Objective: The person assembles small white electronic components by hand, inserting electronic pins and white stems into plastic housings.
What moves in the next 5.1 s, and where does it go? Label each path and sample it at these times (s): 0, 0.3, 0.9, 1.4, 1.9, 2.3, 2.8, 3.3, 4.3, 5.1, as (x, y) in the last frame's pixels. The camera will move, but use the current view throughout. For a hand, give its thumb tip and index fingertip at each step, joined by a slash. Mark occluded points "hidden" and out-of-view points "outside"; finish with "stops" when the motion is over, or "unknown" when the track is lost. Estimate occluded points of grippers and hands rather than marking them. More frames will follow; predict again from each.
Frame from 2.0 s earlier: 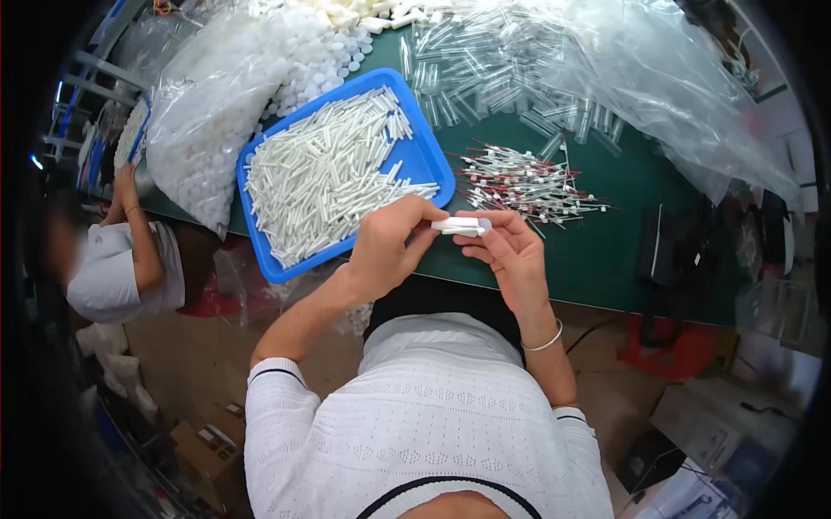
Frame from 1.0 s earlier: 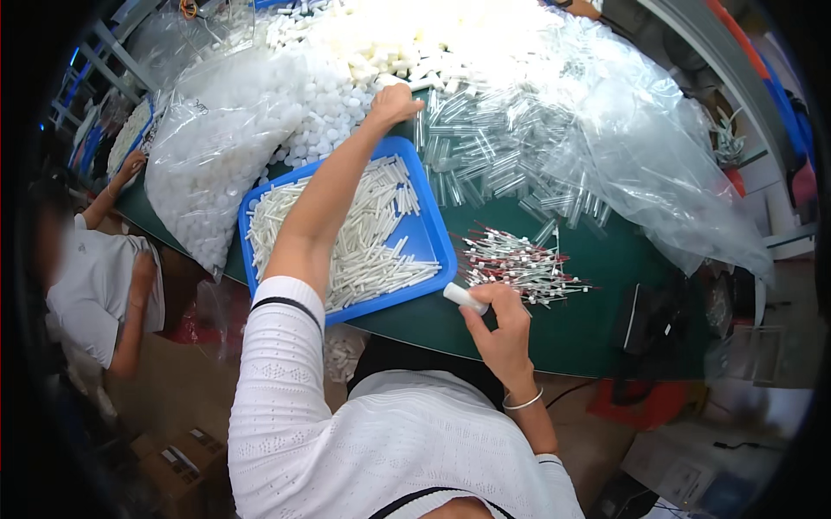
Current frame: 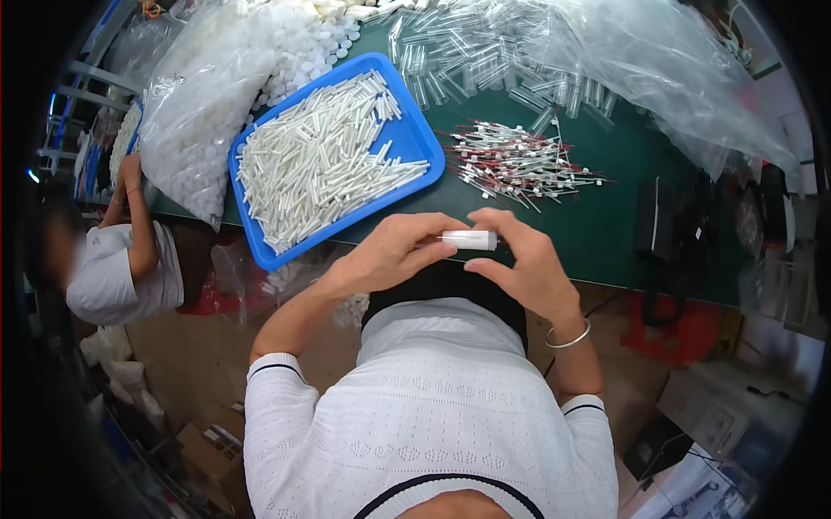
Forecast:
white cylindrical sleeve: (466, 240) (457, 256) (451, 260) (462, 270) (470, 261) (451, 278) hidden hidden hidden hidden
translucent end cap with wired pin: (492, 240) (472, 256) (468, 261) (472, 249) (476, 236) (455, 253) hidden hidden hidden hidden
clear plastic tube: (454, 240) (455, 256) (451, 260) (462, 270) (470, 259) (451, 276) hidden hidden hidden hidden
electronic pin with red wire: hidden hidden hidden hidden hidden hidden (481, 211) (493, 217) (472, 203) (458, 228)
translucent round end cap: hidden hidden hidden hidden hidden hidden hidden hidden (454, 199) (447, 224)
left hand: (452, 247)/(464, 232) (455, 251)/(453, 261) (457, 274)/(455, 254) (471, 281)/(466, 266) (456, 232)/(486, 273) (434, 248)/(461, 281) (425, 254)/(430, 238) (463, 227)/(462, 219) (444, 197)/(458, 188) (434, 229)/(448, 207)
right hand: (473, 262)/(477, 223) (476, 259)/(476, 251) (472, 266)/(467, 250) (475, 274)/(469, 264) (464, 285)/(488, 235) (449, 298)/(456, 247) (500, 221)/(496, 210) (480, 221)/(479, 211) (473, 204)/(455, 213) (460, 235)/(461, 236)

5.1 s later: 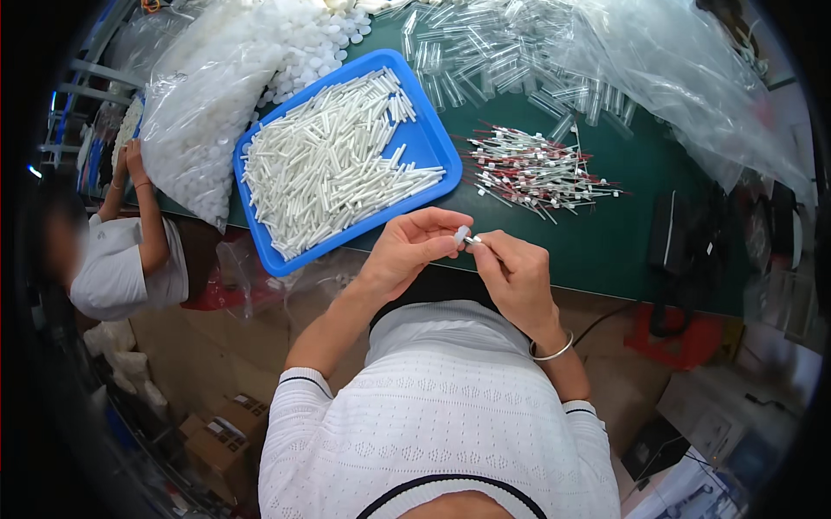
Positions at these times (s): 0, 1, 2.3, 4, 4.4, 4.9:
electronic pin with red wire: (474, 240) (479, 257) (474, 202) (528, 224) (490, 207) (498, 240)
translucent round end cap: (462, 235) (487, 242) (482, 202) (536, 223) (499, 204) (505, 239)
thin white stem: hidden hidden (456, 202) (507, 226) (465, 208) hidden
white cylindrical sleeve: hidden hidden hidden hidden (475, 219) (472, 244)
left hand: (450, 241)/(463, 217) (402, 158)/(395, 152) (440, 204)/(442, 197) (385, 11)/(383, 10) (468, 232)/(469, 211) (455, 250)/(464, 237)
right hand: (476, 247)/(477, 249) (486, 240)/(481, 230) (473, 204)/(479, 203) (535, 223)/(529, 206) (504, 204)/(490, 192) (520, 233)/(493, 225)

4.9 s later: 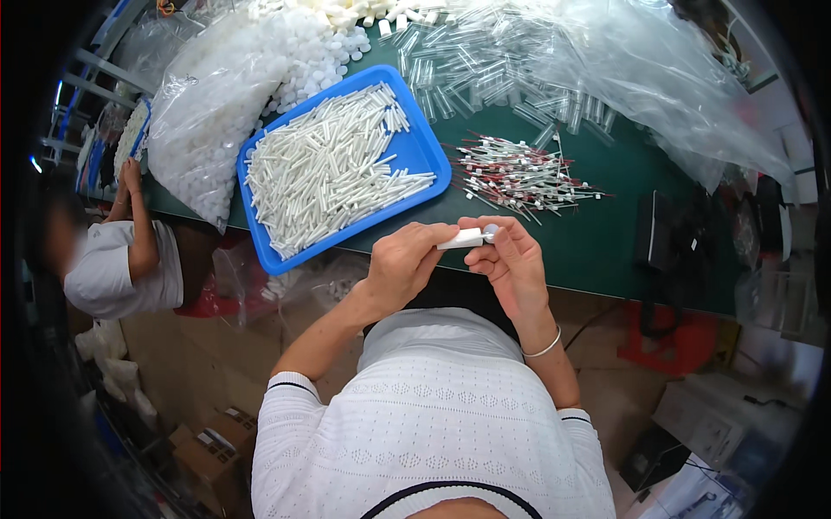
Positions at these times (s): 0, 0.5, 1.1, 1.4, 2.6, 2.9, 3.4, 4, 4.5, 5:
translucent round end cap: (492, 234) (472, 252) hidden hidden (467, 265) (472, 271) (470, 274) (463, 249) (459, 260) hidden
white cylindrical sleeve: (461, 239) (443, 253) (461, 211) (487, 208) (454, 266) (448, 273) (455, 275) (458, 271) (453, 284) hidden
clear plastic tube: hidden hidden hidden (390, 41) (452, 266) (448, 273) (455, 275) (458, 271) (453, 283) hidden
left hand: (445, 246)/(454, 231) (432, 264)/(435, 234) (393, 37)/(390, 33) (386, 61)/(380, 53) (452, 260)/(449, 270) (462, 277)/(456, 272) (464, 288)/(460, 274) (444, 242)/(469, 283) (443, 258)/(471, 278) (367, 300)/(371, 289)
right hand: (506, 227)/(481, 221) (467, 260)/(469, 239) (468, 222)/(471, 203) (488, 222)/(493, 202) (471, 265)/(471, 258) (472, 280)/(468, 268) (472, 282)/(466, 264) (455, 300)/(473, 245) (453, 301)/(465, 255) (489, 212)/(487, 198)

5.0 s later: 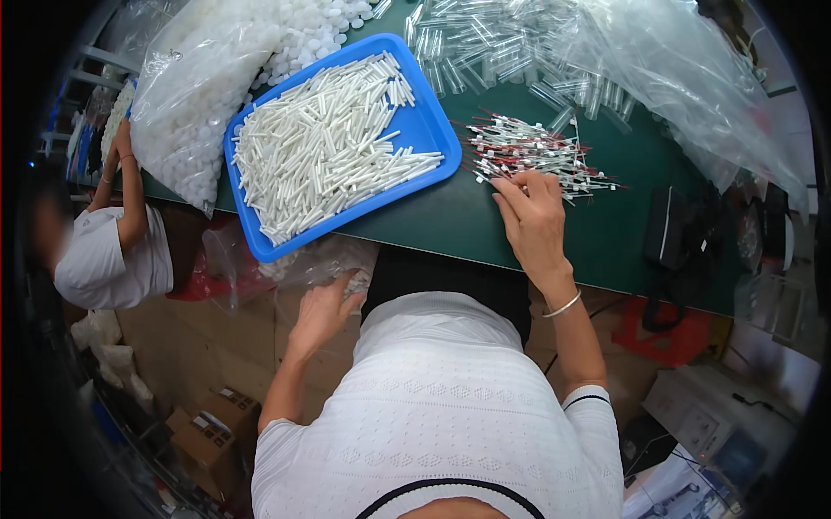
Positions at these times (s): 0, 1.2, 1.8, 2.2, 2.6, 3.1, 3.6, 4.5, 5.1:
electronic pin with red wire: hidden (530, 207) (497, 218) (473, 207) (471, 228) (464, 238) (455, 230) (452, 251) (470, 217)
translucent round end cap: hidden hidden hidden (453, 183) (440, 206) (434, 211) (445, 225) (461, 240) (490, 208)
left hand: (364, 288)/(367, 276) (352, 27)/(347, 26) (353, 34)/(354, 26) (435, 170)/(447, 158) (427, 204)/(447, 195) (420, 210)/(438, 196) (433, 226)/(444, 211) (404, 173)/(405, 165) (378, 121)/(380, 117)
right hand: (497, 200)/(496, 186) (528, 210)/(531, 206) (499, 220)/(497, 217) (477, 212)/(463, 212) (468, 232)/(467, 237) (470, 242)/(474, 246) (461, 238)/(464, 240) (463, 246)/(450, 236) (490, 214)/(484, 193)

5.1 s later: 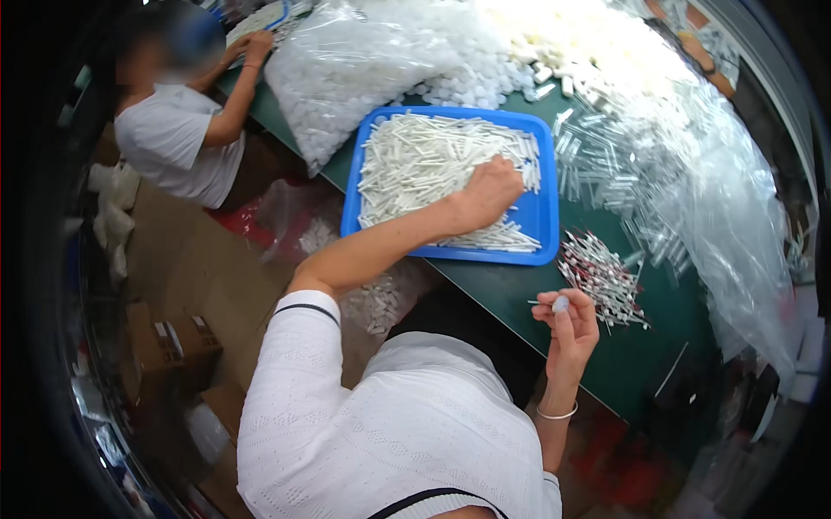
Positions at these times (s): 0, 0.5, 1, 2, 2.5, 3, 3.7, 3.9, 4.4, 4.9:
electronic pin with red wire: (543, 304) (567, 278) (550, 282) (572, 296) (578, 276) hidden hidden hidden hidden hidden
translucent round end cap: (561, 305) (580, 282) (560, 286) (578, 298) (584, 280) (564, 297) (565, 304) (566, 306) (560, 320) (553, 335)
thin white stem: hidden (530, 274) (519, 269) (559, 284) (564, 267) hidden hidden hidden hidden hidden
white cylindrical sleeve: hidden hidden hidden hidden (555, 274) (542, 286) (559, 276) (550, 288) (577, 284) (534, 323)
clear plastic tube: (543, 91) (543, 91) (543, 91) (543, 91) (543, 91) (543, 91) (543, 91) (546, 120) (548, 273) (522, 315)
left hand: (502, 188)/(505, 186) (522, 278)/(530, 271) (520, 275)/(527, 267) (562, 91)/(553, 84) (543, 280)/(548, 267) (520, 277)/(540, 272) (557, 126)/(553, 124) (544, 98)/(536, 90) (543, 283)/(568, 268) (516, 318)/(524, 312)
right hand: (559, 309)/(562, 291) (581, 292)/(587, 263) (561, 293)/(562, 271) (576, 303)/(580, 284) (591, 285)/(581, 268) (571, 299)/(563, 285) (558, 288)/(568, 275) (555, 298)/(562, 284) (581, 296)/(587, 280) (539, 335)/(551, 320)

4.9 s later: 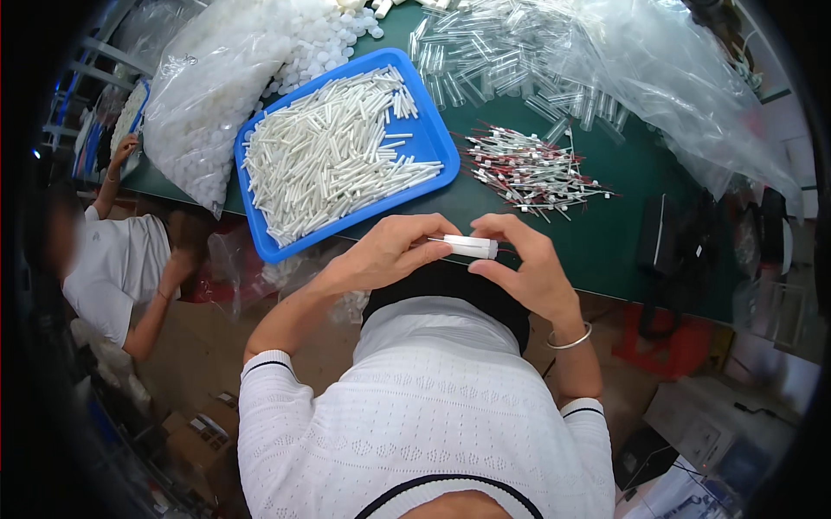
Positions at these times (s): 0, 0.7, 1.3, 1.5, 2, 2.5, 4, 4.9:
translucent round end cap: (493, 249) (464, 269) (465, 262) (467, 263) (463, 237) (451, 248) hidden hidden
white cylindrical sleeve: (467, 247) (442, 268) (449, 262) (458, 266) (456, 261) (446, 272) hidden hidden
clear plastic tube: (452, 244) (442, 267) (449, 262) (458, 266) (455, 259) (446, 271) hidden hidden
electronic pin with red wire: hidden hidden hidden hidden hidden hidden (581, 198) (487, 229)
left hand: (446, 250)/(454, 240) (452, 274)/(450, 267) (457, 277)/(458, 260) (459, 274)/(464, 277) (442, 233)/(461, 277) (433, 245)/(453, 282) (395, 42)/(396, 41) (440, 204)/(456, 191)
right hand: (479, 257)/(482, 236) (465, 280)/(467, 272) (467, 270)/(462, 253) (467, 268)/(461, 253) (453, 283)/(472, 233) (449, 284)/(459, 245) (574, 202)/(576, 202) (493, 233)/(498, 238)

